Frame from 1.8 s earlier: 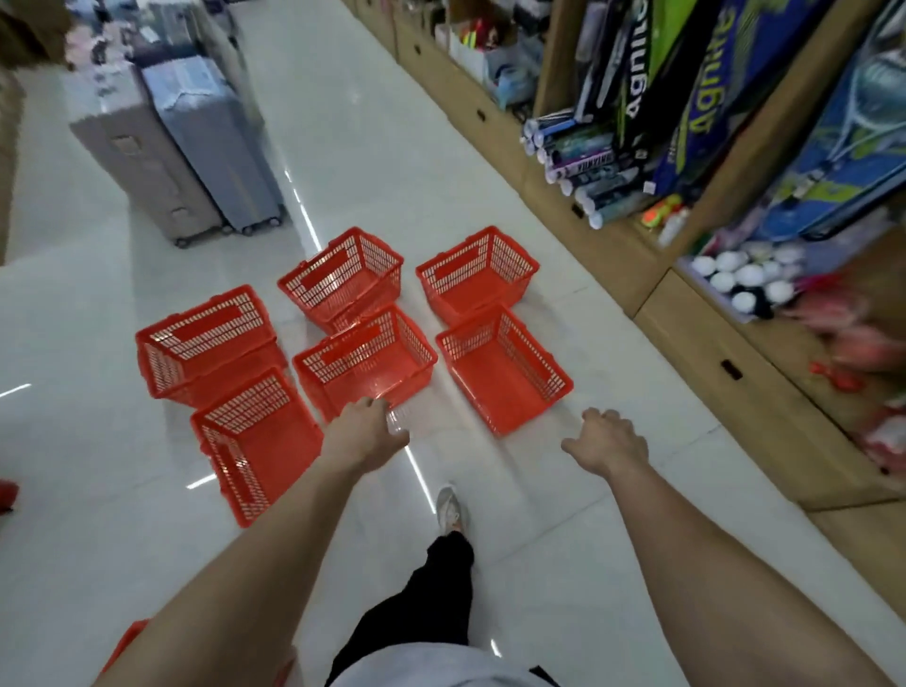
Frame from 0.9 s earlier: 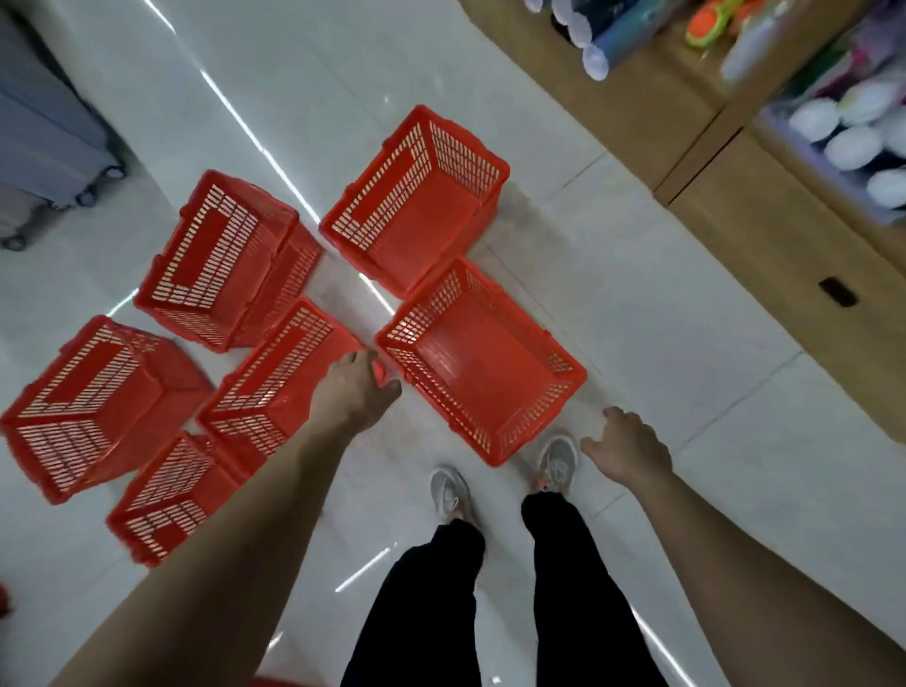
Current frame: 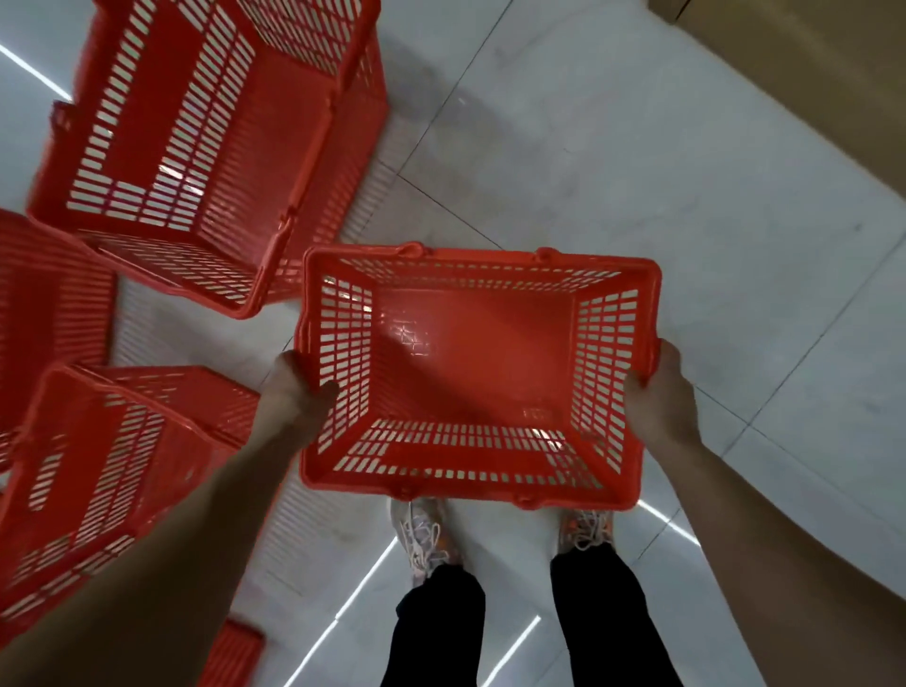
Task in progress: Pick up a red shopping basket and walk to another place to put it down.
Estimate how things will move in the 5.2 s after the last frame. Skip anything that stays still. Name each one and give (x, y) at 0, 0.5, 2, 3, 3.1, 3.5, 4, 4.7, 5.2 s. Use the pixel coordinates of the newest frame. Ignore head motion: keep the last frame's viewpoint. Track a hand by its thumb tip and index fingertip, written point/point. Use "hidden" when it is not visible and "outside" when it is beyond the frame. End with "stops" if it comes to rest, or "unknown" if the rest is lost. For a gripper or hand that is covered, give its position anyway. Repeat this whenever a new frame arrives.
red shopping basket: (477, 375) (489, 434) hidden outside outside outside outside stops
left hand: (331, 383)/(311, 364) (94, 478)/(83, 422) unknown
right hand: (632, 369)/(647, 346) outside unknown

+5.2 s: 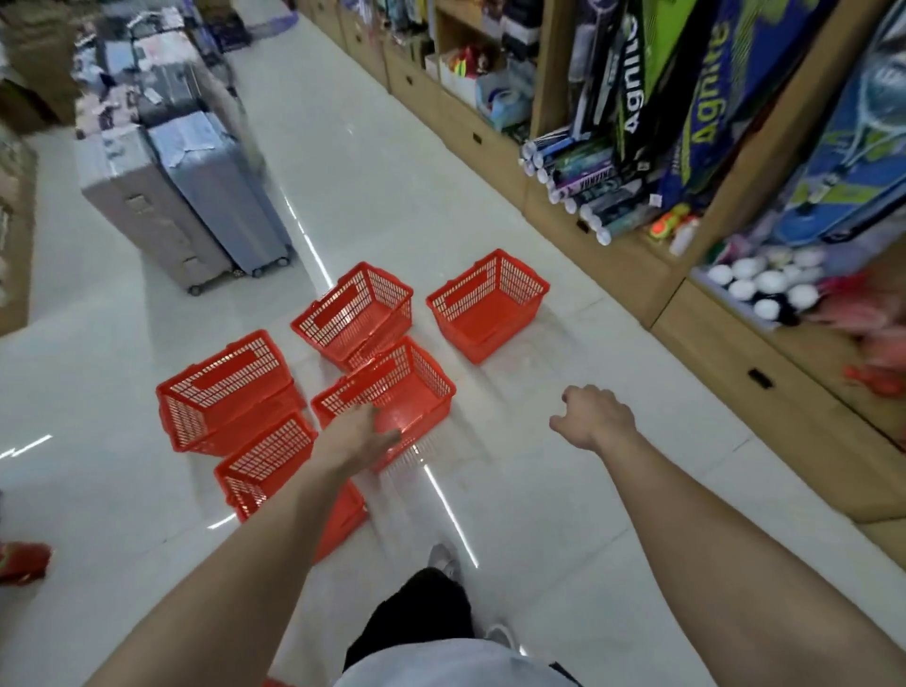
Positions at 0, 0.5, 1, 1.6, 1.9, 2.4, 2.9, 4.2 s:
red shopping basket: (488, 303) (488, 303) (488, 303) (488, 303) (488, 303) (487, 290) (465, 228) (494, 598)
left hand: (399, 431)/(386, 421) (440, 291)/(427, 292) (455, 235)/(439, 238) (457, 270)/(439, 279) (462, 310)/(445, 318) (452, 313)/(438, 314) (451, 265)/(428, 266) outside
right hand: (553, 418)/(568, 401) (567, 284)/(580, 279) (551, 219)/(558, 218) (534, 229)/(534, 228) (530, 269)/(533, 261) (525, 253)/(525, 250) (495, 164)/(489, 163) (396, 458)/(377, 463)

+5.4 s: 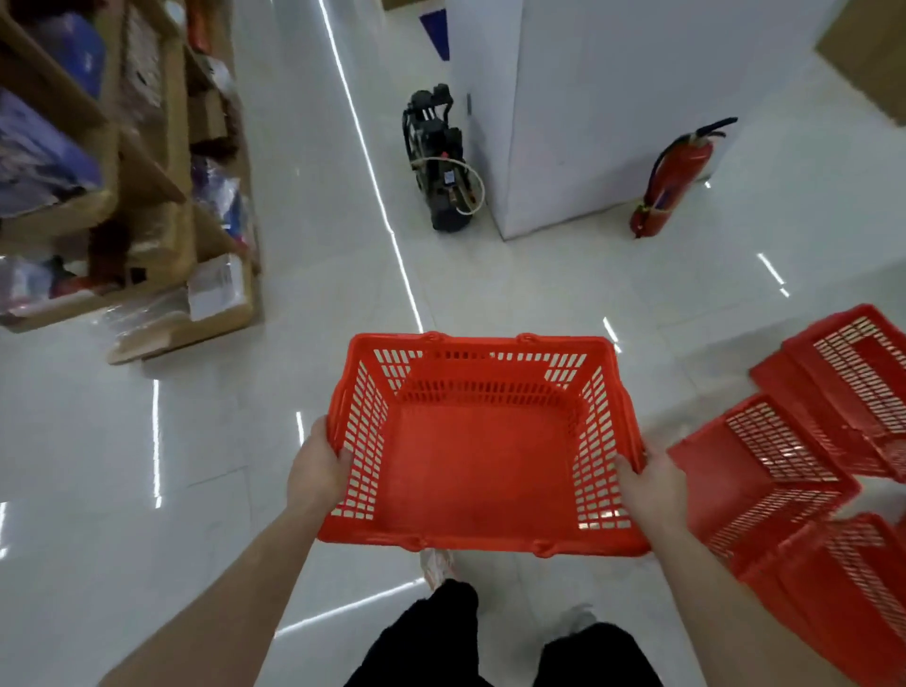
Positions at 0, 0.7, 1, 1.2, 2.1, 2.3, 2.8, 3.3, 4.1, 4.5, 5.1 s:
red shopping basket: (481, 445) (501, 433) (488, 431) (434, 354) stops
red shopping basket: (838, 595) (838, 595) (838, 595) (838, 595) (838, 595) (838, 595) (838, 595) (856, 624) outside outside outside
left hand: (348, 446)/(336, 422) (412, 382)/(406, 360) (398, 421)/(386, 397) (422, 446)/(413, 420) outside outside outside (854, 575)/(839, 535) outside outside outside
right hand: (619, 460)/(629, 445) (571, 477)/(584, 464) (536, 497)/(556, 491) (547, 526)/(572, 519) outside outside outside outside outside outside outside

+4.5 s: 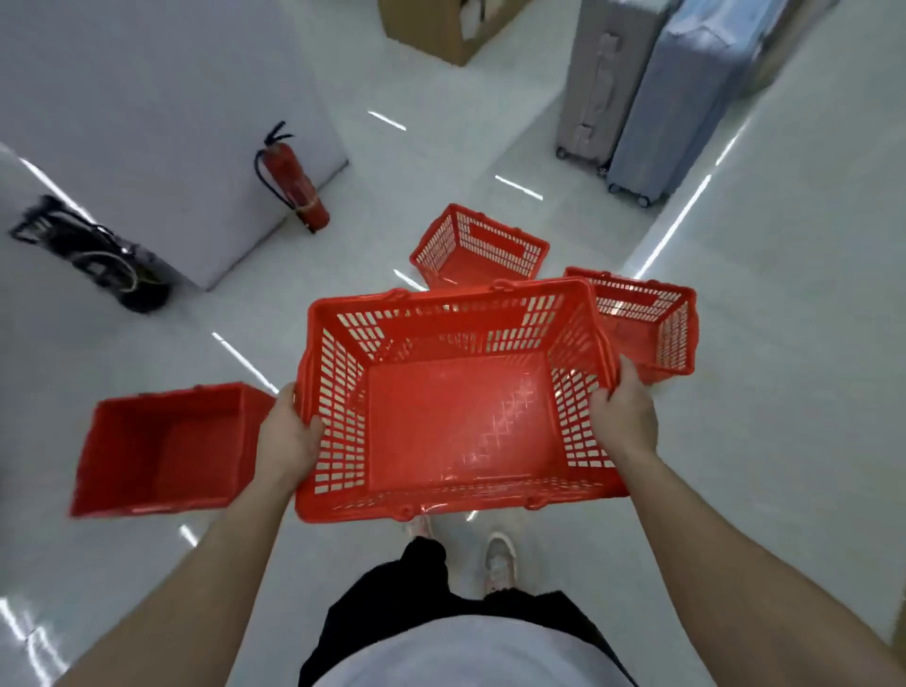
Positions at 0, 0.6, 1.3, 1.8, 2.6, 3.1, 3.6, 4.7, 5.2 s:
red shopping basket: (460, 401) (197, 529) (92, 521) (123, 453) (159, 448) stops
left hand: (318, 418)/(304, 388) outside outside outside (35, 473)/(25, 464) (38, 439)/(56, 405) (177, 494)/(208, 440) (606, 296)/(595, 265) (630, 245)/(602, 234)
right hand: (603, 390)/(607, 360) (238, 450)/(235, 415) (115, 441)/(120, 417) (168, 408)/(172, 387) (174, 460)/(206, 442) (155, 475)/(198, 456) (309, 650)/(374, 643) (771, 379)/(809, 375) (783, 291)/(804, 284)

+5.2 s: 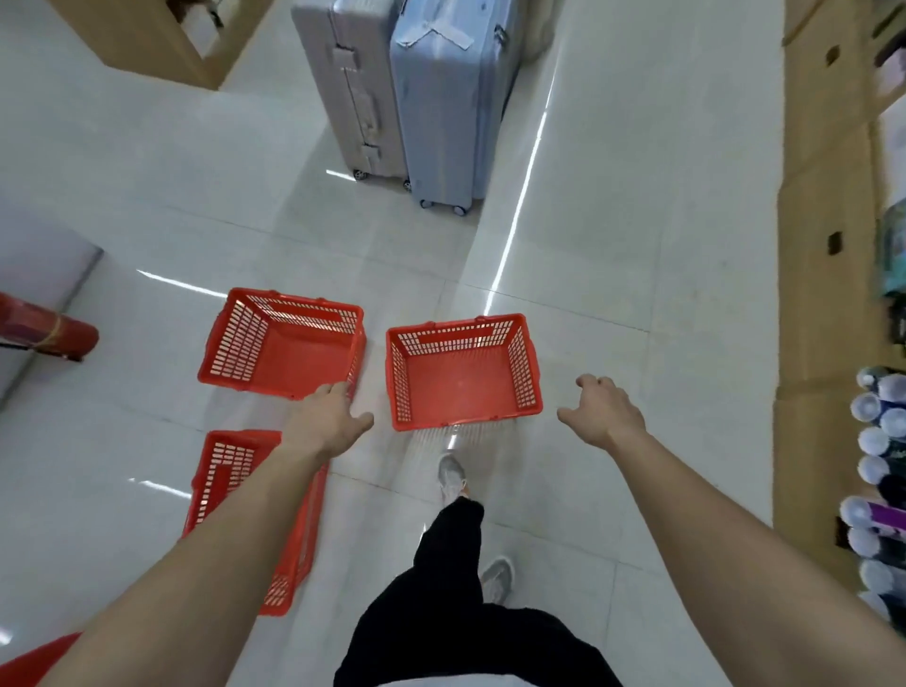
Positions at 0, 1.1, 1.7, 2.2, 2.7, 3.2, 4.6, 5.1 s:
red shopping basket: (463, 371) (466, 395) (417, 404) (259, 661) outside outside outside outside
left hand: (371, 407)/(345, 385) (384, 387)/(374, 374) (305, 498)/(260, 496) outside outside outside outside outside
right hand: (558, 408)/(583, 379) (531, 351)/(533, 339) (493, 279)/(484, 268) (220, 521)/(202, 500) outside outside outside outside

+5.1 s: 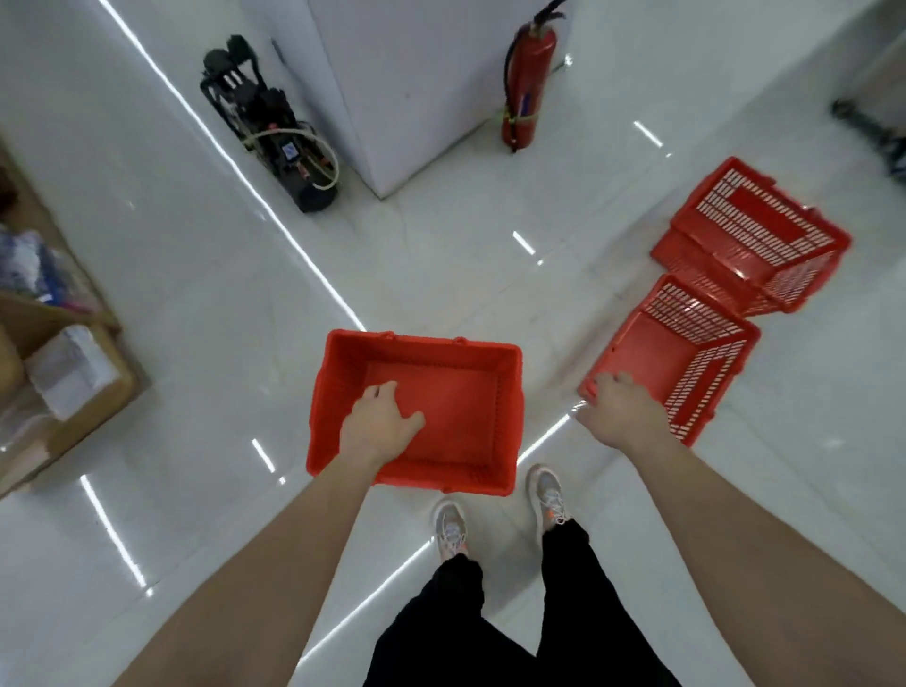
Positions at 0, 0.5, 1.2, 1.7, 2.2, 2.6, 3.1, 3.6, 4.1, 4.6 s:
red shopping basket: (672, 361) (672, 361) (672, 361) (672, 361) (673, 359) (747, 386) (791, 509) (579, 507) (438, 441) (390, 414)
left hand: (422, 413)/(391, 383) (701, 417)/(667, 368) (741, 378)/(688, 360) (659, 403)/(623, 414) (636, 418)/(625, 425) (683, 468)/(671, 476) outside outside (290, 536)/(264, 542) (262, 429)/(247, 418)
right hand: (578, 409)/(597, 383) outside (897, 366)/(895, 343) (757, 317)/(749, 293) (722, 311)/(719, 301) (790, 306)/(782, 293) (862, 340)/(834, 316) (650, 336)/(636, 319) (549, 351)/(552, 337) (502, 408)/(524, 396)

